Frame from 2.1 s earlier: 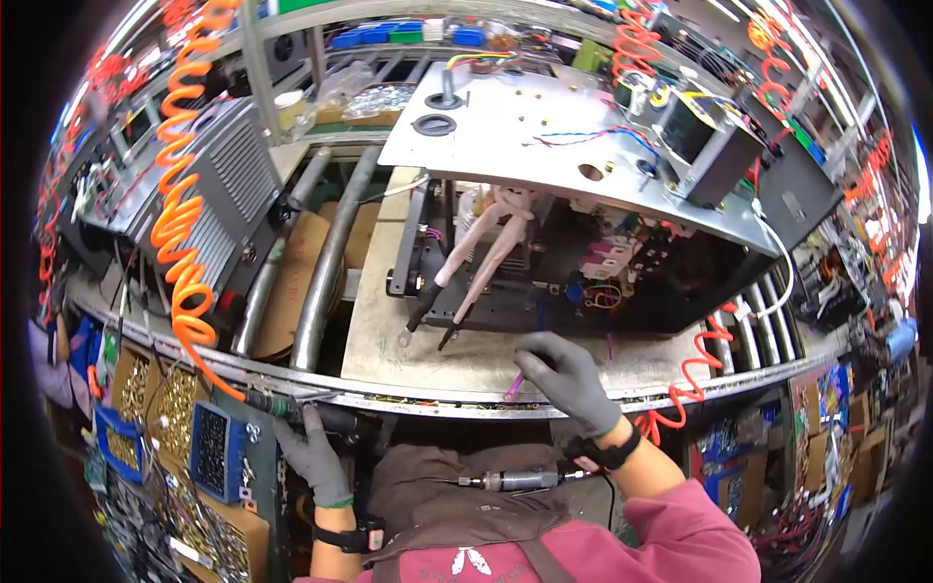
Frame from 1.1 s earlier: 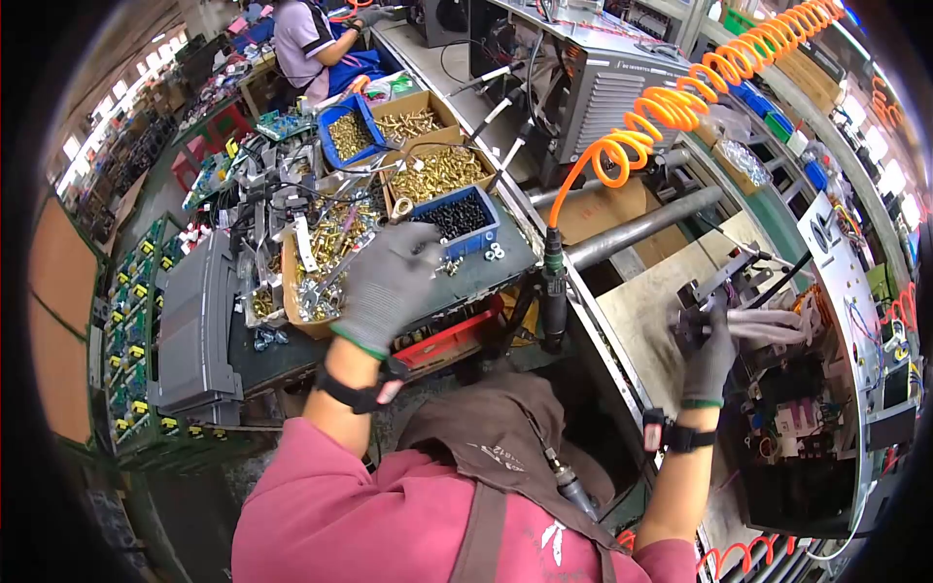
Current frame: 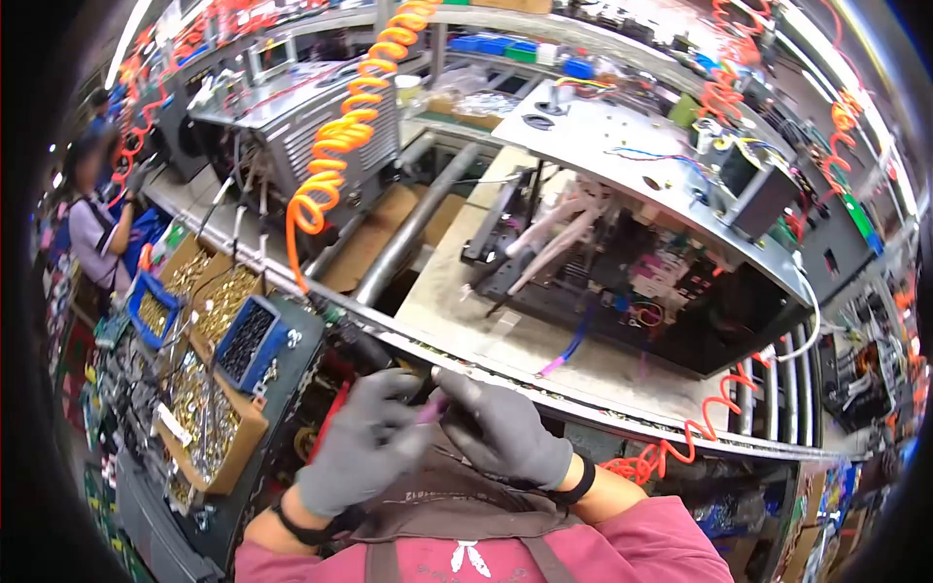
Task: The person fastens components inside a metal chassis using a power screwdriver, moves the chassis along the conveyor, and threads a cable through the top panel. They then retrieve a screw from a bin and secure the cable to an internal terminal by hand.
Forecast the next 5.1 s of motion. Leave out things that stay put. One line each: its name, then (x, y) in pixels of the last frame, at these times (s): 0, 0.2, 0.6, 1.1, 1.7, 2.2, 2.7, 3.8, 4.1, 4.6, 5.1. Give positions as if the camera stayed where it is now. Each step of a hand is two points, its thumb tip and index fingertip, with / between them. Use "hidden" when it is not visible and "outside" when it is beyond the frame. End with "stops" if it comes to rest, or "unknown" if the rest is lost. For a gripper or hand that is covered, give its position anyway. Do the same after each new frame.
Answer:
long steel wrench with pink tape: (432, 411) (595, 353) (579, 307) (573, 288) (589, 264) (598, 260) (598, 263) (610, 278) (580, 271) (571, 258) (587, 264)
thick pink-sleeved cable with ring lug: (536, 236) (536, 236) (523, 223) (492, 186) (516, 203) (517, 218) stops
thin white-sleeved cable with black tip: (545, 259) (545, 259) (536, 240) (514, 204) (527, 218) (526, 235) stops
left hand: (419, 433)/(405, 380) (550, 383)/(552, 355) (547, 289)/(525, 246) (504, 215)/(517, 214) (521, 227)/(519, 211) (530, 241)/(527, 228) (525, 243)/(516, 218) (527, 245)/(520, 226) (527, 247)/(518, 229) (527, 245)/(521, 225) (518, 243)/(517, 227)
right hand: (453, 420)/(445, 367) (559, 381)/(581, 360) (567, 317)/(571, 309) (558, 286)/(565, 278) (581, 249)/(582, 249) (587, 251)/(593, 240) (592, 251)/(593, 247) (603, 261)/(589, 273) (578, 258)/(580, 255) (567, 240)/(570, 240) (578, 248)/(580, 248)

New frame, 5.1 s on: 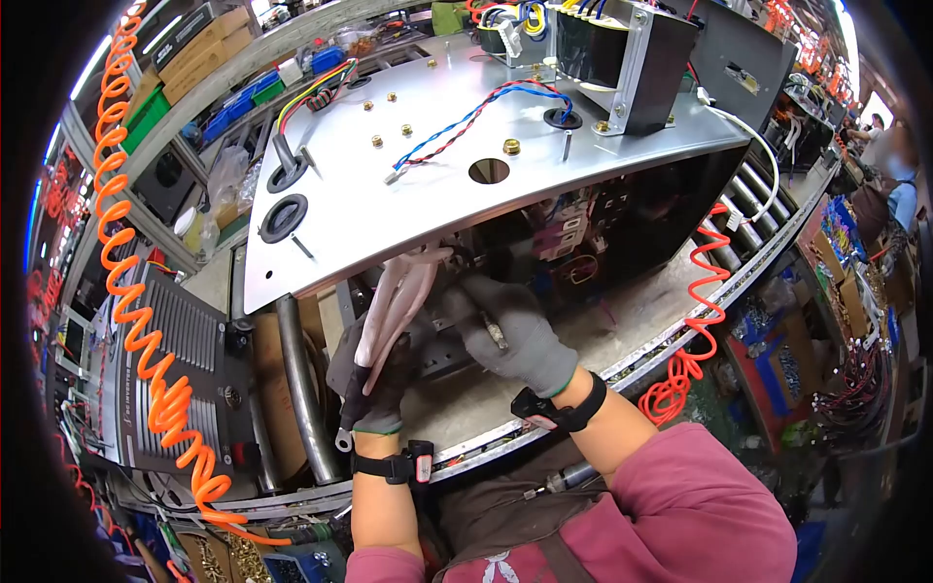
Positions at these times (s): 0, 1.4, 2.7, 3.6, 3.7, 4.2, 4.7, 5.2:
long steel wrench with pink tape: (481, 309) (448, 366) (451, 362) (449, 346) (445, 343) (435, 334) (484, 332) (464, 329)
right hand: (457, 301)/(458, 295) (431, 378)/(440, 375) (429, 362)/(452, 363) (447, 351)/(440, 367) (437, 350)/(430, 362) (423, 343)/(419, 326) (488, 337)/(493, 357) (462, 325)/(453, 356)

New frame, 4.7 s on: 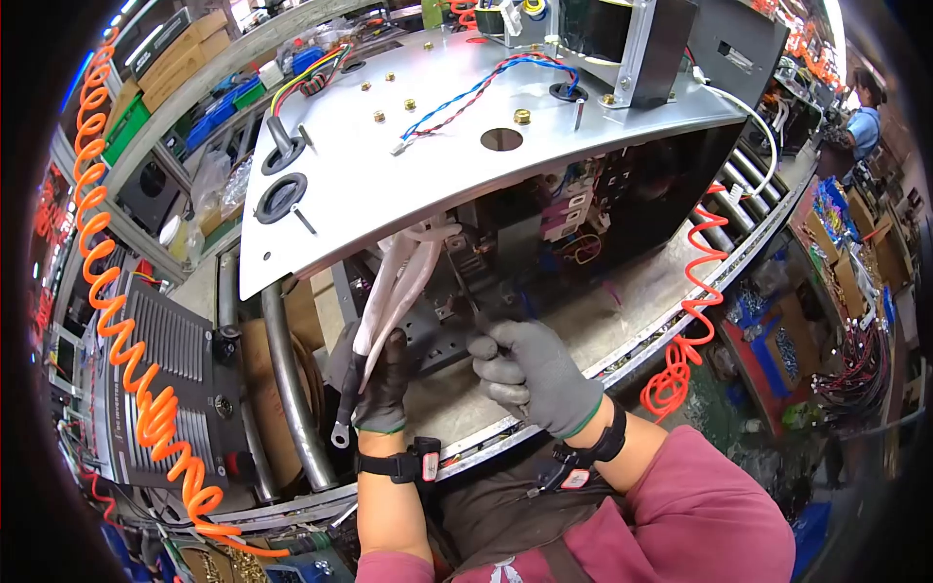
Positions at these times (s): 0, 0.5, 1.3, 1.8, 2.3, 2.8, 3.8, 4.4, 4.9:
long steel wrench with pink tape: (483, 324) (461, 321) (459, 333) (492, 319) (455, 329) (425, 326) (433, 325) (500, 302) (476, 312)
left hand: (402, 326)/(381, 322) (400, 321)/(381, 314) (399, 323)/(376, 313) (401, 319)/(379, 311) (402, 319)/(381, 310) (380, 321)/(386, 311) (373, 325)/(386, 322) (389, 322)/(381, 312) (394, 323)/(388, 324)
right hand: (486, 329)/(494, 349) (459, 317)/(451, 350) (458, 318)/(464, 340) (490, 312)/(498, 323) (448, 325)/(448, 344) (411, 317)/(407, 336) (436, 294)/(432, 315) (488, 287)/(490, 297) (472, 280)/(481, 304)

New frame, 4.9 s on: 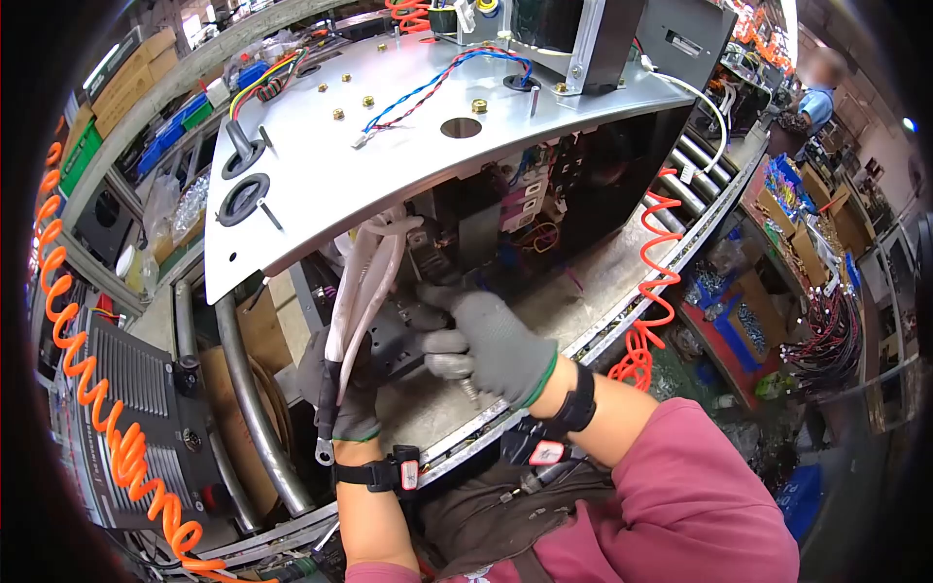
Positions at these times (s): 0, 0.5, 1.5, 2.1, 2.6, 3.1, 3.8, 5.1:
long steel wrench with pink tape: (436, 315) (467, 290) (458, 294) (504, 333) (385, 479) outside hidden hidden
thick pink-sleeved cable with ring lug: (347, 321) (344, 324) (346, 324) (360, 342) (363, 340) (363, 340) (368, 340) (417, 297)
thin white-sleeved cable with black tip: (366, 321) (367, 324) (367, 328) (392, 338) (401, 336) (401, 336) (404, 347) (472, 371)
left hand: (354, 335)/(348, 337) (352, 332)/(346, 337) (362, 332)/(343, 328) (433, 393)/(389, 370) (415, 533)/(396, 517) outside (357, 425)/(368, 403) (460, 337)/(444, 316)
right hand: (429, 283)/(440, 306) (452, 279)/(454, 294) (443, 285)/(432, 298) (503, 345)/(481, 343) (476, 413)/(450, 397) (448, 383)/(431, 378) (434, 375)/(414, 384) (456, 345)/(450, 327)

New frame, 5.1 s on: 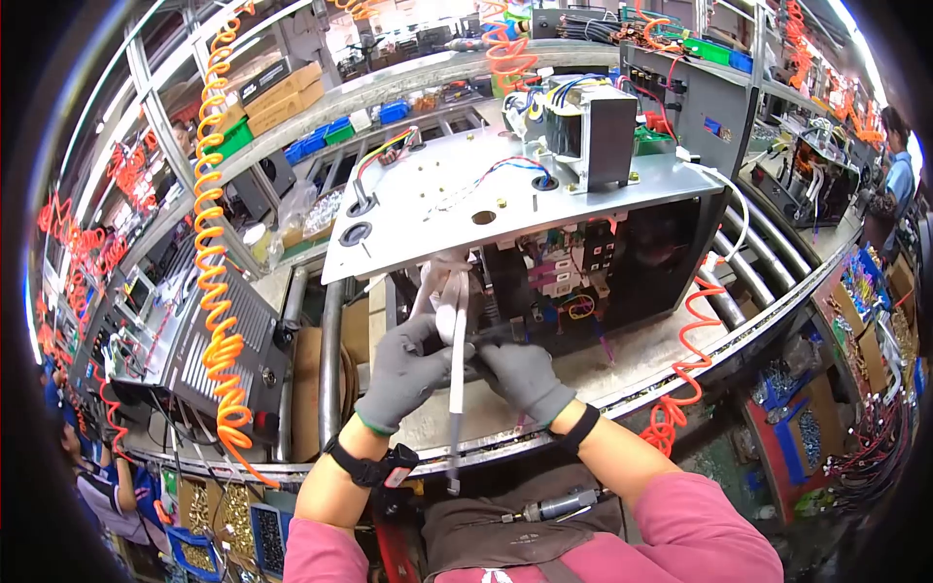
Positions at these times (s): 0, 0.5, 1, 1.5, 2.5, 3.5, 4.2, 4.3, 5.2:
thick pink-sleeved cable with ring lug: (442, 318) (428, 325) (441, 319) (446, 326) (445, 326) (454, 292) (485, 282) (479, 283) (429, 291)
thin white-sleeved cable with black tip: (458, 372) (481, 352) stops
left hand: (464, 352)/(460, 336) (439, 338)/(453, 300) (464, 312)/(458, 275) (465, 281)/(467, 257) (447, 354)/(450, 333) (455, 286)/(447, 251) (452, 278)/(447, 250) (449, 270)/(442, 245) (188, 496)/(186, 491)
right hand: (476, 367)/(477, 353) (465, 335)/(476, 309) (470, 315)/(477, 293) (469, 302)/(479, 295) (445, 402)/(447, 400) (472, 317)/(474, 293) (472, 322)/(476, 297) (451, 340)/(447, 317) (507, 374)/(505, 368)

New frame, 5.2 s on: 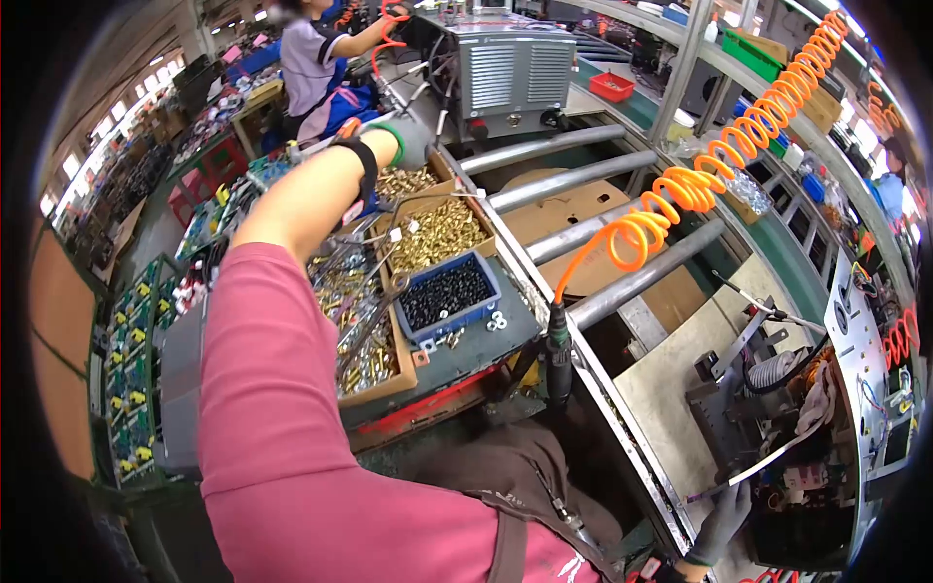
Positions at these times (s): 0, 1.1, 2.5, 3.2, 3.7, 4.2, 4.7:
small brass screw: hidden hidden (245, 272) hidden hidden hidden (317, 167)
left hand: (418, 161)/(420, 156) (419, 202)/(398, 186) (258, 256)/(261, 249) (353, 269)/(355, 264) (355, 267)/(347, 262) (355, 235)/(343, 234) (309, 174)/(305, 176)
right hand: (734, 477)/(730, 468) (651, 506)/(653, 502) (362, 371)/(363, 360) (358, 375)/(358, 361) (363, 369)/(364, 361) (361, 365)/(360, 359) (617, 432)/(611, 429)

